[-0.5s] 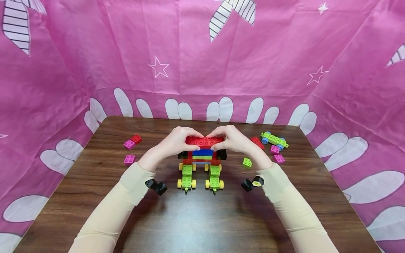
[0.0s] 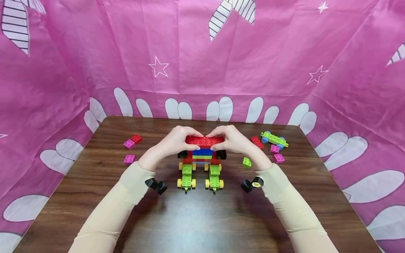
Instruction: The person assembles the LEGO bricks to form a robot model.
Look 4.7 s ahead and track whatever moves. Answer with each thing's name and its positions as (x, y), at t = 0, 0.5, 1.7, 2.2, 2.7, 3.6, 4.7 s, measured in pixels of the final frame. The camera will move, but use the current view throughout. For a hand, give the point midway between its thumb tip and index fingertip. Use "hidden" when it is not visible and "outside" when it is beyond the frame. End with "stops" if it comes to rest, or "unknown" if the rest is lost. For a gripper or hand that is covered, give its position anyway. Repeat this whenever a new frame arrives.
right hand: (212, 144) (212, 144) (230, 131) (252, 130) (260, 138) (262, 141) (259, 143)

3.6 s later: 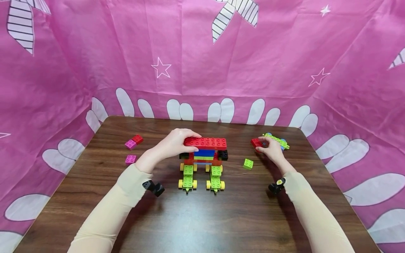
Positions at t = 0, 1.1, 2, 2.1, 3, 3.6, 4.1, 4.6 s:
red 2x4 brick: (257, 143) (254, 145) (254, 145) (255, 145) (239, 130) (220, 127) (211, 133) (208, 135)
left hand: (203, 145) (203, 144) (203, 145) (203, 145) (203, 139) (205, 130) (206, 130) (206, 135)
right hand: (264, 143) (260, 145) (259, 146) (259, 146) (244, 130) (223, 127) (214, 134) (211, 136)

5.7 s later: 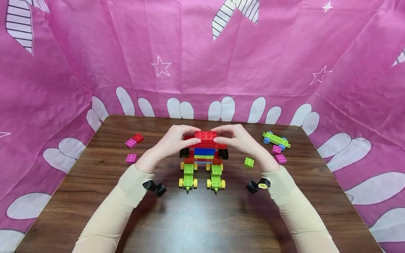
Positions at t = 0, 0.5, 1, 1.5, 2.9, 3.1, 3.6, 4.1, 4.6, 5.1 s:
left hand: (204, 136) (205, 137) (204, 138) (204, 138) (204, 138) (205, 138) (204, 139) (201, 137) (186, 132) (162, 135)
right hand: (216, 136) (216, 137) (216, 137) (216, 137) (216, 138) (216, 138) (216, 138) (215, 138) (208, 137) (206, 139)

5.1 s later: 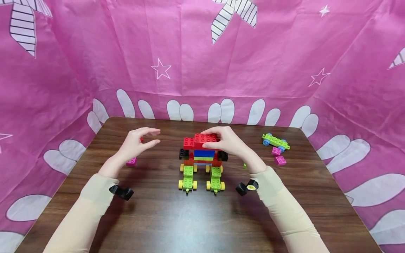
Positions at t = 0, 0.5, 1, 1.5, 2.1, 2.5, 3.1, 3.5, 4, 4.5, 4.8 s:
pink 2x2 brick: (132, 162) (132, 162) (132, 162) (132, 161) (132, 160) (134, 158) (150, 148) (161, 141) (173, 135) (181, 138) (182, 138)
left hand: (162, 137) (141, 145) (136, 155) (135, 160) (134, 161) (137, 159) (154, 149) (165, 142) (179, 137) (187, 140) (188, 141)

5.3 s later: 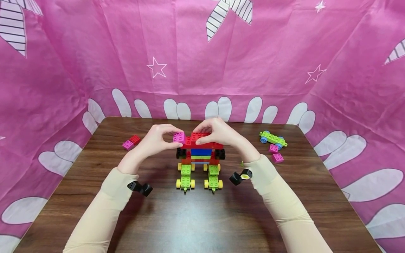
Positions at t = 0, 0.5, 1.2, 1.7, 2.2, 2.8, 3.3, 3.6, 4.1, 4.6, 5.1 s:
left hand: (186, 140) (186, 140) (187, 140) (186, 140) (182, 137) (163, 128) (146, 133) (139, 135) (131, 140) (129, 145) (129, 147)

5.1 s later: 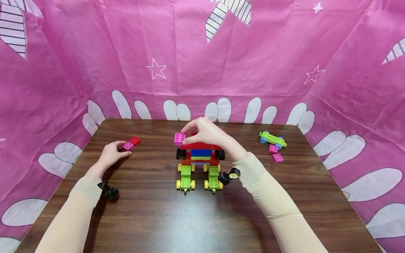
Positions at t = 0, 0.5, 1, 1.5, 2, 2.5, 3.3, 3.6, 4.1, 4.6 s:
pink 2x2 brick: (127, 146) (127, 145) (125, 144) (132, 136) (152, 129) (165, 130) (172, 134) stops
left hand: (129, 148) (130, 147) (126, 145) (135, 136) (155, 130) (168, 131) (177, 136) stops

